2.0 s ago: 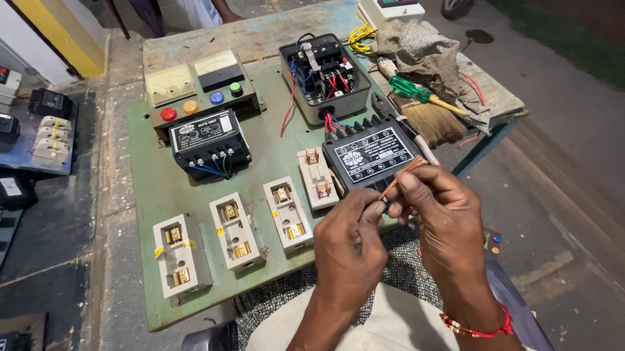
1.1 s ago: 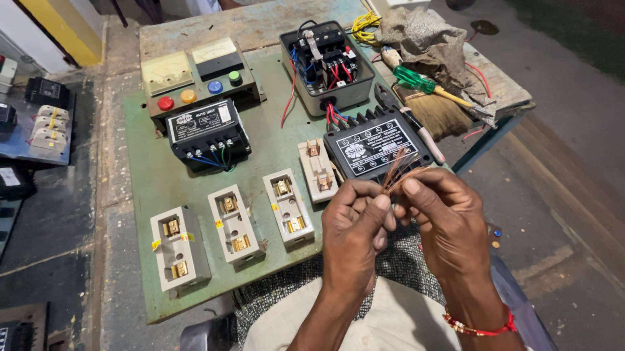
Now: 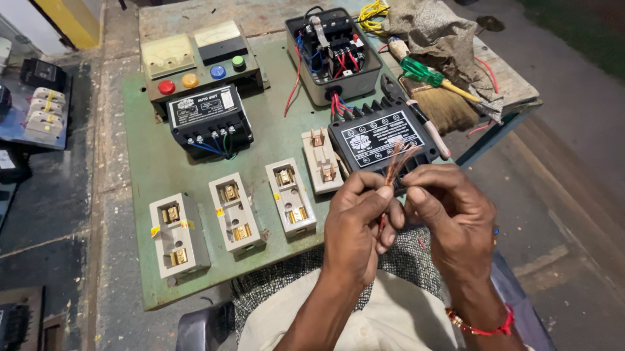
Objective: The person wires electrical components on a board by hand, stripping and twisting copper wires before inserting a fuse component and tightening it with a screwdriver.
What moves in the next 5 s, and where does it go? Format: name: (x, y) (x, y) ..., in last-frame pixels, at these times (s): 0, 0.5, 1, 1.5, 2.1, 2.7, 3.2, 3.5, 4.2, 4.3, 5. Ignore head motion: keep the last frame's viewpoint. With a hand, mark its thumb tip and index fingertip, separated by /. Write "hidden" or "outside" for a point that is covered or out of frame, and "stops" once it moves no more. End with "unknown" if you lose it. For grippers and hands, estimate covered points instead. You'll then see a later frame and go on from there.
short red wire with frayed bare copper end: (390, 180) (417, 191) (404, 187) (376, 190) (379, 186) (392, 189) (390, 182) (385, 185) (382, 179) (379, 180) (344, 165)
thin bare copper wire strands: hidden hidden hidden hidden hidden hidden hidden hidden (417, 191) (402, 204) (383, 131)
left hand: (386, 187)/(386, 187) (414, 203)/(414, 207) (400, 199)/(401, 199) (405, 201)/(403, 196) (394, 198)/(398, 206) (400, 203)/(403, 212) (403, 201)/(403, 212) (402, 199)/(403, 208) (400, 196)/(401, 201) (397, 197)/(398, 203) (356, 173)/(363, 182)
right hand: (416, 195)/(416, 184) (433, 177)/(428, 177) (511, 131)/(503, 133) (440, 155)/(436, 154) (471, 164)/(472, 158) (413, 182)/(404, 182) (419, 182)/(410, 176) (419, 183)/(412, 177) (420, 209)/(419, 182) (417, 193)/(409, 187) (384, 122)/(394, 128)

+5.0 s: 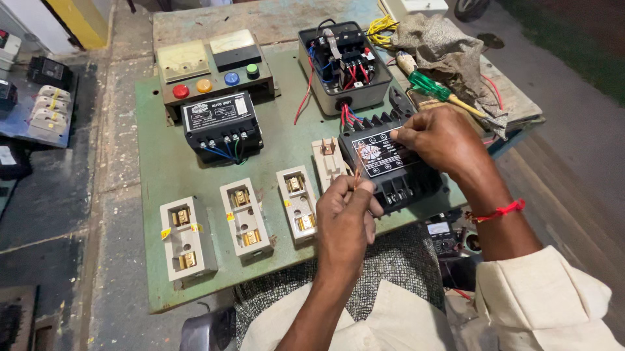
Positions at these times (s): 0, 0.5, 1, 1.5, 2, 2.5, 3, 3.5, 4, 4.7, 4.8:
short red wire with frayed bare copper end: (356, 176) (357, 170) (379, 169) (384, 181) (377, 176) (410, 193) (420, 209) (424, 196) (337, 118) (339, 124) (335, 123)
left hand: (368, 185)/(374, 194) (355, 181)/(372, 189) (375, 180)/(394, 190) (381, 190)/(399, 204) (376, 189)/(388, 198) (400, 201)/(406, 217) (417, 214)/(421, 228) (407, 212)/(411, 225) (326, 133)/(323, 143) (329, 138)/(327, 143) (324, 135)/(322, 140)
right hand: (395, 136)/(403, 142) (392, 141)/(407, 141) (411, 165)/(404, 162) (405, 182)/(395, 178) (403, 189)/(398, 182) (433, 196)/(427, 199) (434, 212)/(431, 211) (483, 165)/(483, 174) (442, 117)/(443, 121) (388, 114)/(390, 120) (387, 115)/(389, 120)

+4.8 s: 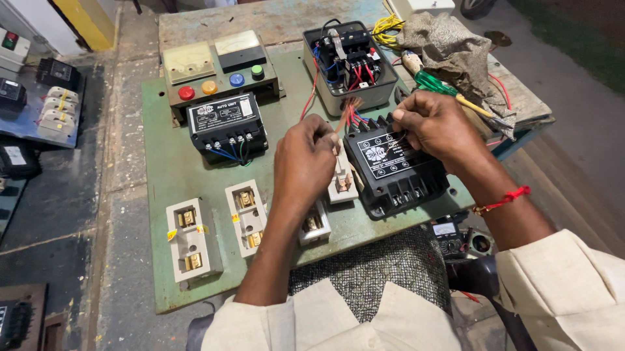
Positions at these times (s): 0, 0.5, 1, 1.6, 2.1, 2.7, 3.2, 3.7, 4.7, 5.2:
short red wire with frayed bare copper end: (342, 124) (314, 117) (309, 137) (304, 161) stops
thin bare copper wire strands: (395, 143) (398, 142) hidden hidden hidden hidden hidden (410, 149) (383, 184) (407, 161)
left hand: (330, 136)/(328, 141) (301, 135)/(298, 122) (306, 141)/(303, 132) (381, 179)/(375, 154) (386, 180)/(377, 154) (385, 182)/(375, 153) (386, 184)/(376, 154) (391, 166)/(373, 151) (399, 147)/(400, 153) (401, 159)/(400, 167)
right hand: (395, 115)/(397, 120) (397, 115)/(396, 121) (412, 117)/(403, 110) (384, 137)/(404, 135) (382, 135)/(394, 132) (380, 128)/(385, 121) (385, 120)/(388, 113) (402, 119)/(402, 118) (411, 120)/(404, 120) (430, 116)/(420, 123)

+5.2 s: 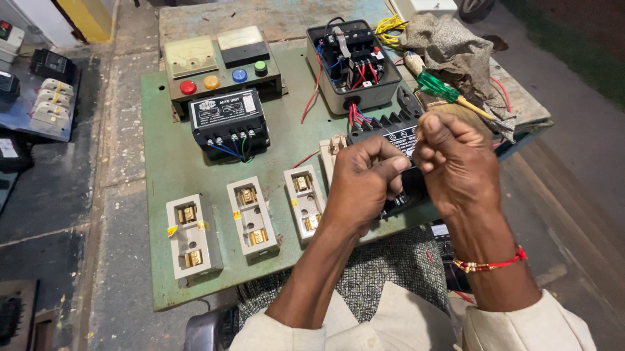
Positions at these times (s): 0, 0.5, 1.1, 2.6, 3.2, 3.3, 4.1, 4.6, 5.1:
thin bare copper wire strands: (411, 162) (380, 138) (359, 137) (407, 175) (410, 198) (413, 199) (417, 204) (416, 209) (418, 210)
left hand: (405, 160)/(404, 167) (360, 148)/(363, 157) (354, 147)/(357, 157) (403, 189)/(409, 188) (408, 205)/(416, 206) (409, 204)/(416, 205) (414, 213)/(420, 215) stops
right hand: (435, 117)/(426, 124) (407, 126)/(408, 117) (381, 121)/(386, 121) (427, 174)/(414, 171) (424, 189)/(412, 183) (429, 186)/(417, 181) (428, 200)/(418, 192) (427, 204)/(417, 200) (428, 204)/(415, 200)

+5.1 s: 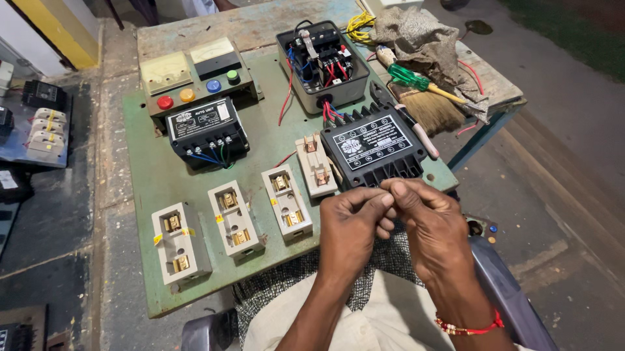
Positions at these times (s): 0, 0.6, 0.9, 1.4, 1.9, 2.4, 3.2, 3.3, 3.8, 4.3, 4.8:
thin bare copper wire strands: (392, 194) (394, 199) (402, 205) (409, 209) (404, 209) (421, 207) (421, 222) (423, 220) (446, 203) (432, 211) (429, 223)
left hand: (388, 196)/(396, 198) (389, 199)/(394, 204) (395, 207)/(398, 213) (408, 214)/(411, 217) (405, 213)/(406, 220) (410, 223)/(413, 228) (420, 224)/(421, 229) (421, 224)/(423, 231) (417, 220)/(421, 229) (417, 211)/(418, 198) (425, 226)/(429, 228)
right hand: (401, 187)/(389, 184) (403, 191)/(387, 190) (411, 197)/(393, 198) (417, 202)/(408, 204) (416, 205)/(409, 203) (440, 191)/(434, 189) (428, 210)/(419, 211) (431, 204)/(424, 210) (476, 182)/(465, 190) (451, 199)/(445, 208) (432, 209)/(427, 217)

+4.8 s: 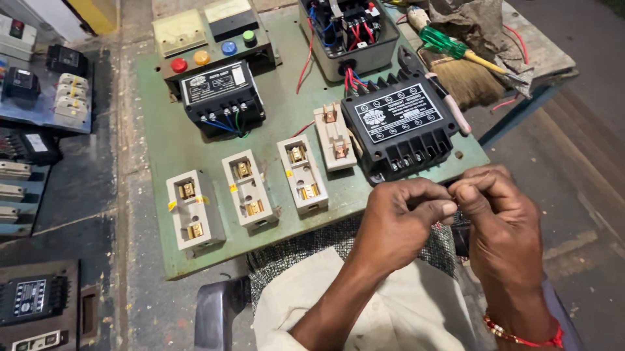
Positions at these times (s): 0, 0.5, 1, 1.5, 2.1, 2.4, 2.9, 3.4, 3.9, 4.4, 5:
short red wire with frayed bare copper end: (305, 128) (305, 128) (305, 128) (305, 128) (320, 109) (311, 94) (281, 144) (287, 160) (286, 157) (284, 166) (302, 168)
thin bare copper wire strands: (455, 202) (457, 196) (444, 191) (412, 203) hidden hidden hidden hidden hidden hidden hidden
left hand: (450, 205)/(455, 207) (435, 208)/(438, 216) (431, 205)/(442, 210) (386, 207)/(402, 198) (280, 139)/(284, 148) (284, 132)/(286, 138) (290, 164)/(292, 167) (303, 179)/(310, 179) (303, 177)/(310, 179) (311, 179)/(314, 182) (333, 182)/(337, 189)
right hand: (460, 188)/(454, 195) (487, 177)/(476, 184) (468, 216)/(461, 189) (433, 210)/(429, 195) (352, 118)/(351, 114) (343, 100)/(351, 97) (341, 135)/(335, 122) (361, 134)/(352, 131) (366, 134)/(357, 133) (363, 145)/(356, 149) (353, 130)/(352, 136)

